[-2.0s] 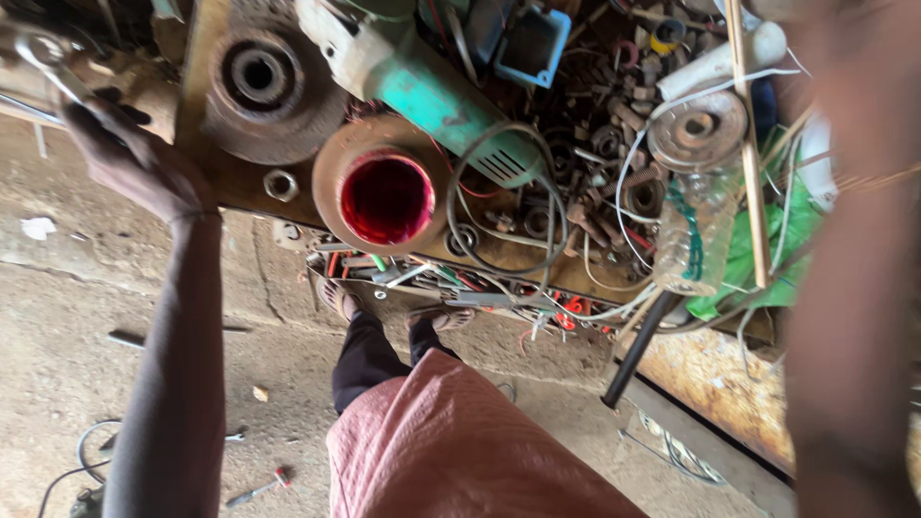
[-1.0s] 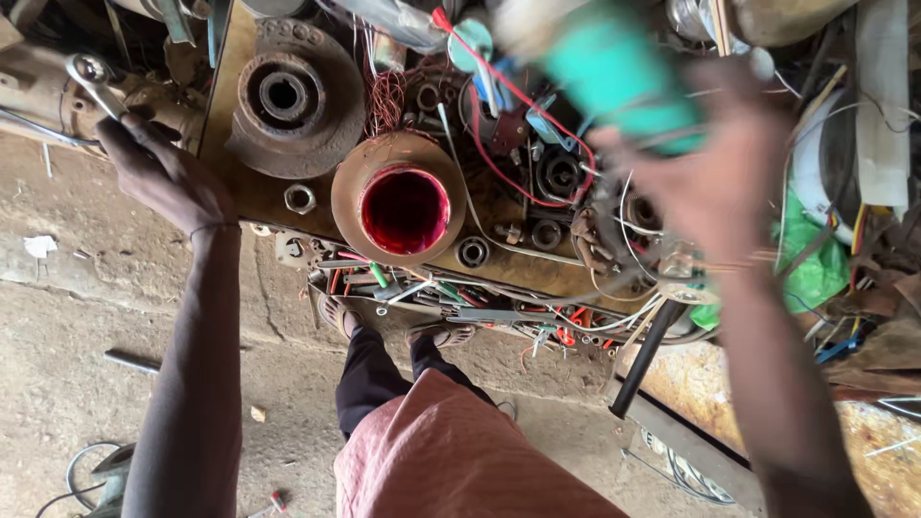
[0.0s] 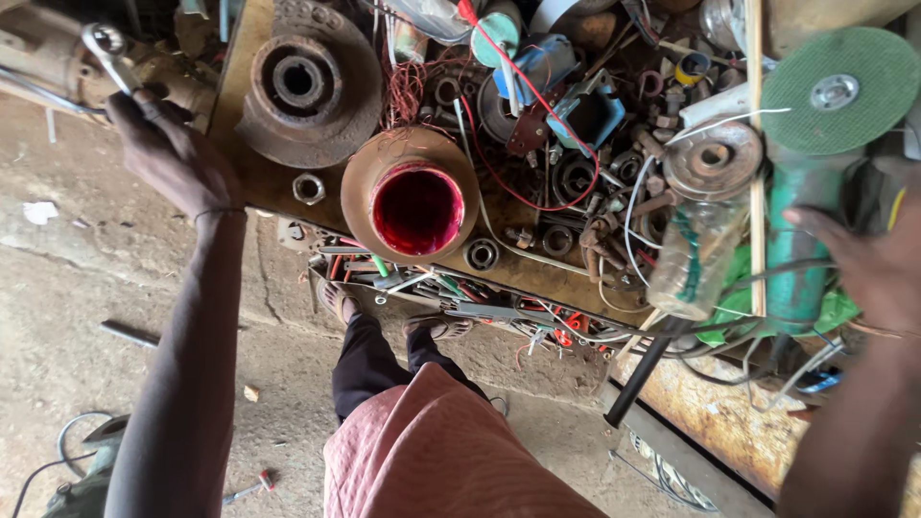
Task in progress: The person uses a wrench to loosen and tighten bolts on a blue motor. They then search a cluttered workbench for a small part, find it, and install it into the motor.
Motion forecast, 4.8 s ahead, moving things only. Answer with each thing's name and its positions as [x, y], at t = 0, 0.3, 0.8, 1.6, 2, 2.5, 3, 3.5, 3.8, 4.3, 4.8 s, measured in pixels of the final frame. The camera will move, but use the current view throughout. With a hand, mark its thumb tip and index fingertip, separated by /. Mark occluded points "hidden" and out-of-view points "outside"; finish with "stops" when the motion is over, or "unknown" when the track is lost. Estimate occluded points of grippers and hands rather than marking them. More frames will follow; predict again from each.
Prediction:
silver ring wrench: [118, 70] [125, 71] [130, 70] [131, 65] [235, 303] outside outside outside outside outside [385, 476]
short steel bolt with nut: hidden hidden hidden hidden [478, 399] outside outside outside outside outside [457, 501]
light blue plastic box: [587, 115] [587, 115] [624, 74] [632, 79] stops
left hand: [124, 85]/[139, 76] [132, 93]/[145, 80] [136, 85]/[151, 78] [140, 81]/[125, 70] [275, 293]/[274, 270] outside outside outside outside outside [439, 486]/[430, 480]
right hand: [786, 212]/[835, 171] [790, 211]/[881, 173] [642, 109]/[660, 82] [612, 237]/[600, 214] [497, 408]/[491, 379] [388, 516]/[382, 472] outside outside/[449, 515] outside outside [467, 517]/[461, 498]

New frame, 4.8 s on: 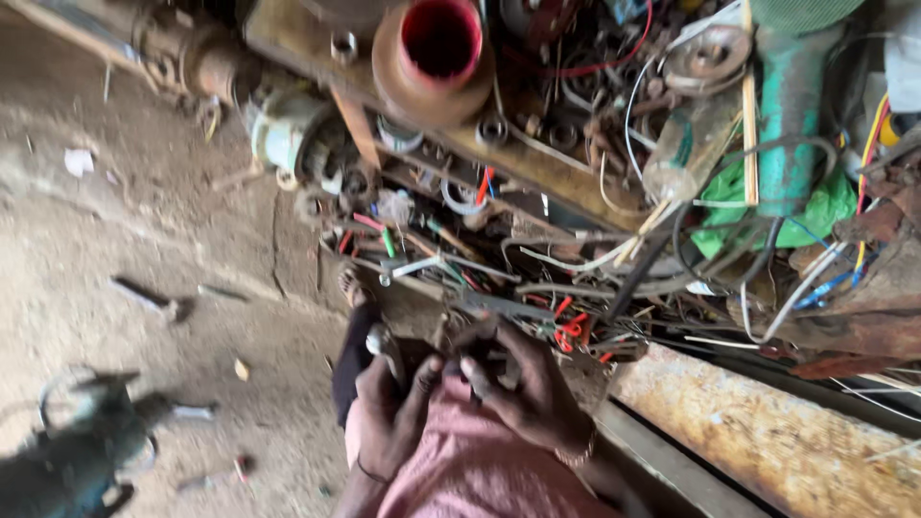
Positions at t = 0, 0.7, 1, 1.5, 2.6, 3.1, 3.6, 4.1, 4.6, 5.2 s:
silver ring wrench: [383, 347] outside outside outside outside outside outside outside outside outside
short steel bolt with nut: [453, 367] [504, 221] hidden hidden hidden hidden hidden hidden hidden hidden
bent white wire: [662, 55] [662, 55] [662, 55] [662, 55] [662, 55] [662, 55] [662, 55] [662, 55] [712, 36] outside
left hand: [435, 362]/[427, 361] outside outside outside outside outside outside outside outside outside
right hand: [463, 364]/[458, 349] [528, 229]/[523, 218] [560, 110]/[565, 110] [569, 7]/outside [717, 57]/[736, 33] [645, 59]/[693, 14] [519, 20]/[541, 21] [511, 75]/[538, 39] [714, 21]/[719, 2] [646, 42]/[649, 15]

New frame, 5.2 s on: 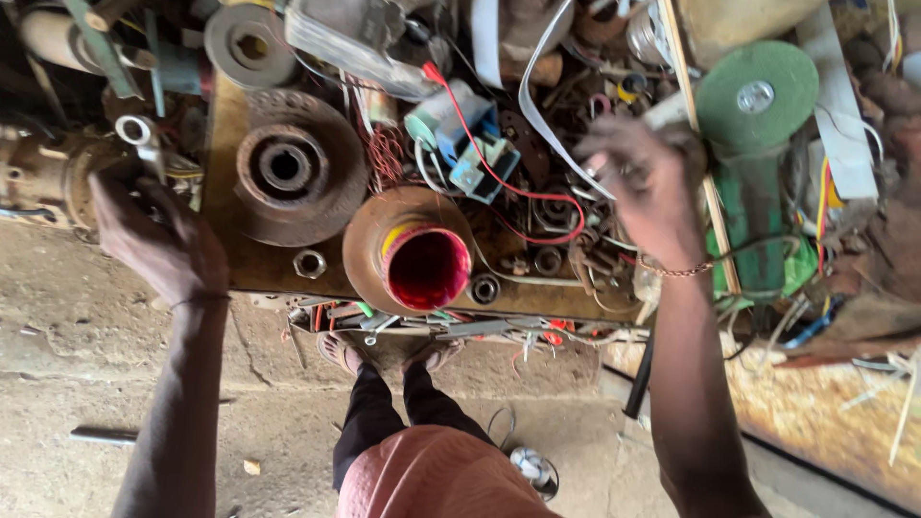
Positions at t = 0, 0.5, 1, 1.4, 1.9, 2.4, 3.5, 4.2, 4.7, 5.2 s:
clear plastic bottle with green label: [663, 263] [663, 263] [663, 263] [663, 263] [663, 263] [663, 263] [663, 263] [663, 263] [686, 246] [734, 225]
small round metal impeller: [662, 168] [662, 168] [662, 168] [662, 168] [662, 168] [662, 168] [640, 168] [500, 104] [466, 97] [466, 97]
bent white wire: [530, 108] [623, 144] stops
long rusty bolt: hidden hidden hidden hidden hidden [618, 230] [499, 206] [499, 206] hidden hidden
left hand: [133, 184]/[149, 174] [132, 182]/[148, 173] [140, 179]/[152, 171] [135, 175]/[150, 173] [145, 174]/[146, 168] [144, 176]/[149, 164] [135, 188]/[146, 179] [131, 196]/[144, 185] [125, 206]/[140, 186] [128, 197]/[142, 188]
right hand: [595, 165]/[592, 140] [561, 268]/[591, 221] [655, 222]/[672, 211] [646, 201]/[677, 181] [562, 266]/[596, 214] [633, 236]/[647, 221] [622, 224]/[636, 177] [686, 149]/[695, 122] [642, 295]/[673, 262] [788, 267]/[819, 249]

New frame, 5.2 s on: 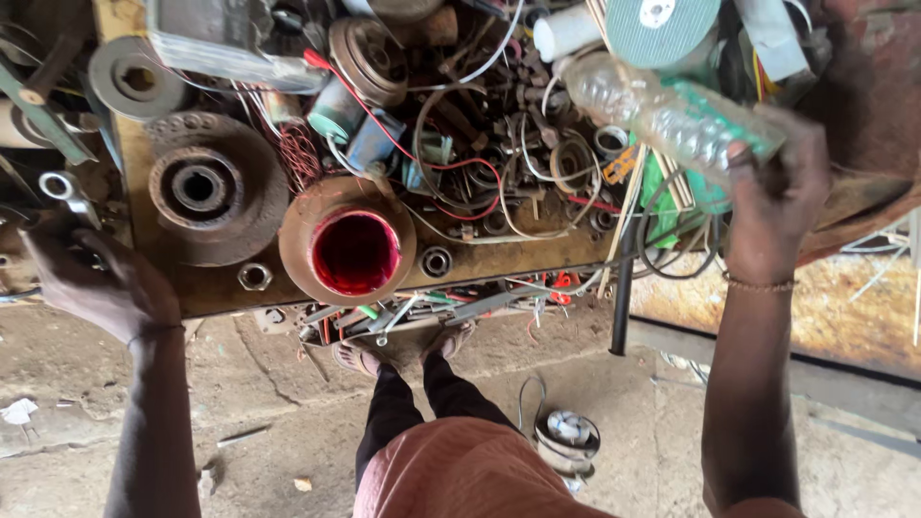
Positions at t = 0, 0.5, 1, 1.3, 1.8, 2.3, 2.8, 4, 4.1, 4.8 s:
green angle grinder: [681, 75] [681, 75] [681, 75] [681, 75] [622, 127] outside [849, 55] [830, 20] stops
clear plastic bottle with green label: [669, 118] [654, 154] [378, 104] [325, 109] stops
left hand: [79, 242]/[91, 230] [85, 229]/[91, 216] [79, 233]/[90, 222] [82, 245]/[90, 223] [87, 237]/[96, 227] [80, 238]/[91, 221] [75, 257]/[89, 240] [69, 261]/[81, 236] [72, 261]/[84, 242] [77, 249]/[95, 231]
right hand: [735, 148]/[764, 121] [746, 223]/[760, 185] [510, 166]/[514, 141] [473, 177]/[519, 125] [603, 171]/[651, 131] [856, 72]/[879, 50] [821, 85]/[862, 43] [603, 184]/[593, 152] [605, 172]/[599, 137] [604, 197]/[583, 180]

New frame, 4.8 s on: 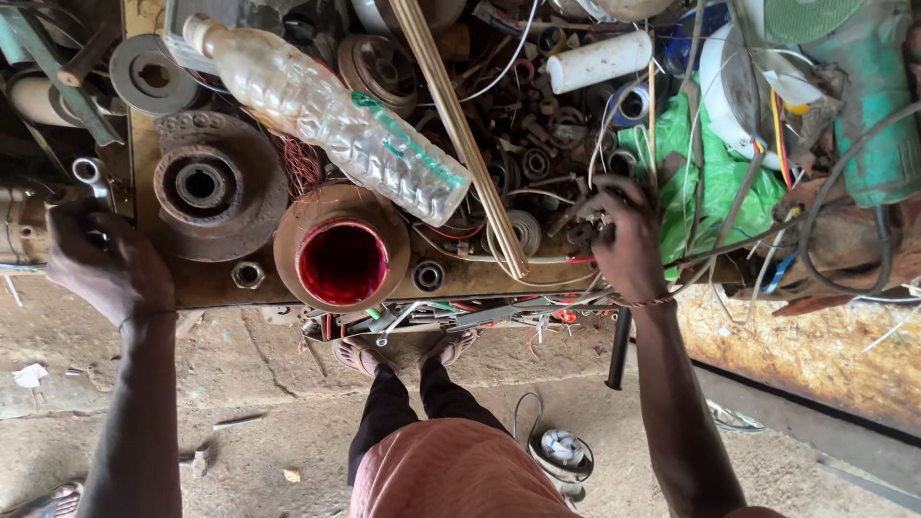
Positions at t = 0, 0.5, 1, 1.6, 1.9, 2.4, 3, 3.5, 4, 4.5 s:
silver ring wrench: [102, 191] [107, 192] [110, 193] [113, 191] [112, 192] [108, 193] [113, 190] [121, 183] [130, 182] [131, 182]
clear plastic bottle with green label: [331, 122] [331, 122] [331, 122] [331, 122] [331, 122] [331, 122] [331, 122] [329, 113] [602, 61] [489, 106]
white cylindrical capacitor: [599, 62] [599, 62] [599, 62] [589, 104] [632, 147] [672, 166] [630, 78] [571, 106] stops
left hand: [91, 230]/[110, 214] [95, 224]/[106, 206] [98, 231]/[113, 209] [102, 222]/[115, 210] [98, 220]/[117, 209] [97, 227]/[112, 206] [103, 224]/[116, 210] [110, 204]/[101, 187] [116, 201]/[129, 196] [116, 198]/[130, 193]
right hand: [614, 226]/[592, 207] [576, 178]/[540, 140] [604, 142]/[599, 103] [586, 140]/[603, 83] [602, 161]/[632, 126] [708, 163]/[659, 152] [743, 159]/[782, 128] [410, 196]/[451, 98] [573, 137]/[651, 92] [327, 299]/[369, 207]

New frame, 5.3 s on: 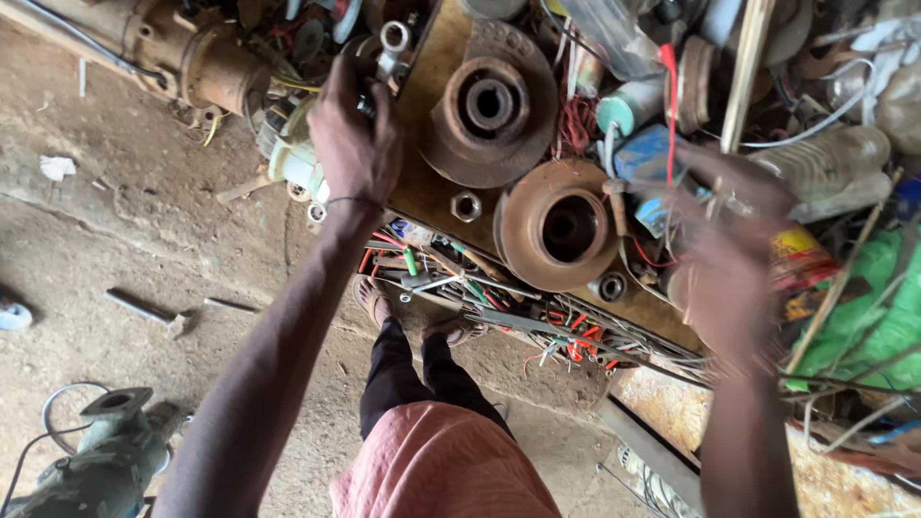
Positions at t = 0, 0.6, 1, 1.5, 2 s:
silver ring wrench: [387, 62] [379, 67] stops
large rusty impeller: [560, 226] [560, 226] [560, 226] [560, 226] [558, 257]
green-capped capacitor with wires: [630, 105] [677, 139] [795, 112] [748, 130] [737, 141]
blue block-shaped component: [646, 154] [721, 173] [772, 154] [764, 167] [759, 174]
light blue plastic box: [665, 206] [701, 221] [723, 225] stops
left hand: [366, 80]/[373, 70] [361, 86]/[368, 79] [349, 82]/[359, 88] [346, 77]/[356, 81] [357, 77]/[361, 63]
right hand: [692, 235]/[729, 196] [699, 217]/[722, 207] [847, 183]/[868, 173] [779, 177]/[807, 157] [524, 314]/[560, 284]

